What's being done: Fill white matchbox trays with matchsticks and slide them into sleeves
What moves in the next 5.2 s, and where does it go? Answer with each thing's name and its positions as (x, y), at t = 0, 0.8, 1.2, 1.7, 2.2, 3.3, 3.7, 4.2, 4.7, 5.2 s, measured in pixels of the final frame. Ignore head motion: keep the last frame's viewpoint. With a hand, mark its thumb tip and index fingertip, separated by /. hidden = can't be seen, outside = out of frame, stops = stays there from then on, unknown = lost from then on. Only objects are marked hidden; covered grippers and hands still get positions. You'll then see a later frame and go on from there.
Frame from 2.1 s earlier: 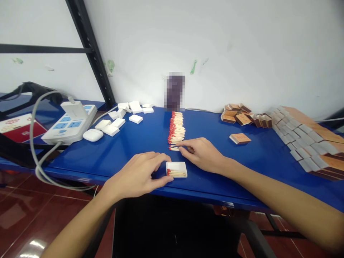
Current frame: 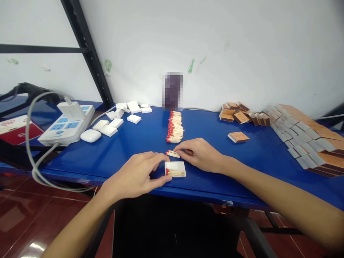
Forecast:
right hand: (178, 152)/(173, 156) (178, 150)/(173, 150) (179, 144)/(174, 145) (179, 147)/(178, 151) (182, 148)/(180, 151) (180, 145)/(179, 148) (180, 146)/(179, 149) (179, 147)/(178, 152) (179, 147)/(173, 150) (179, 151)/(176, 153)

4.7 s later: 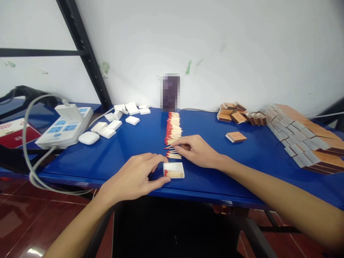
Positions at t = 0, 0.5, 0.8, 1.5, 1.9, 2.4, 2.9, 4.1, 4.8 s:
small bunch of red-tipped matchsticks: (174, 155) (174, 153) (174, 154) (174, 156) (173, 156) (175, 155) (177, 155) (172, 170) (171, 170)
right hand: (177, 148)/(172, 151) (177, 152)/(175, 154) (176, 155)/(174, 153) (173, 156)/(174, 158) (174, 157)/(172, 159) (174, 156)/(170, 157) (177, 156)/(174, 158) (173, 174)/(170, 174) (173, 167)/(175, 167)

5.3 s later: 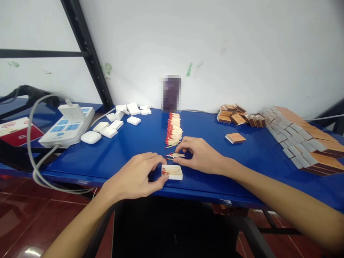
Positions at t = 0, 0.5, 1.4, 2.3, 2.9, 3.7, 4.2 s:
few red-tipped matchsticks: (174, 156) (177, 155) (177, 159) (172, 171) (172, 170) hidden hidden
right hand: (174, 159)/(177, 156) (179, 154)/(178, 156) (181, 161)/(179, 162) (174, 173)/(170, 174) (177, 178)/(173, 179) (176, 148)/(170, 146) (177, 149)/(172, 146)

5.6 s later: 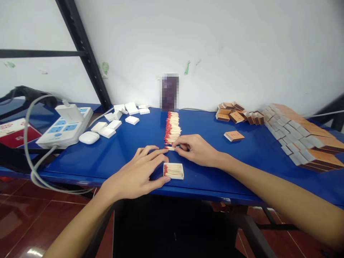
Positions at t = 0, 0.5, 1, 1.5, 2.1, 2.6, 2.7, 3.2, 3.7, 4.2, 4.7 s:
right hand: (177, 149)/(174, 150) (178, 146)/(174, 147) (183, 143)/(181, 142) (183, 144)/(182, 146) (179, 148)/(178, 149) (175, 151)/(173, 152) (175, 152)/(174, 153) (177, 152)/(174, 153) (178, 149)/(174, 150) (178, 149)/(173, 150) (177, 146)/(175, 147)

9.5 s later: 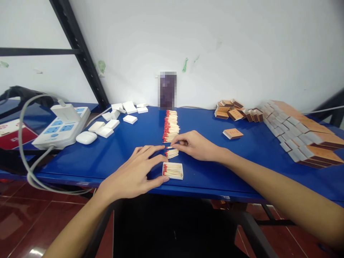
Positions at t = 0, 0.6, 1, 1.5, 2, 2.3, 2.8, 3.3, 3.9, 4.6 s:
white matchbox tray: (173, 171) (172, 171) (172, 171) (169, 165) (168, 164) (169, 164) (169, 165) stops
small bunch of red-tipped matchsticks: (171, 153) (172, 153) (172, 153) (173, 150) (168, 163) (168, 163) (168, 164) hidden hidden hidden
left hand: (168, 178)/(169, 166) (166, 180)/(166, 167) (167, 179)/(165, 168) (166, 173)/(163, 162) (166, 171)/(164, 160) (166, 170)/(164, 161) (165, 171)/(168, 161) (165, 171)/(166, 172) (165, 172)/(166, 166) (164, 171)/(165, 173)
right hand: (173, 146)/(172, 150) (173, 158)/(170, 152) (172, 153)/(171, 154) (172, 150)/(174, 152) (170, 164)/(168, 165) (171, 163)/(166, 161) (172, 164)/(171, 165) (174, 158)/(171, 161) (174, 161)/(177, 166) (173, 162)/(169, 162)

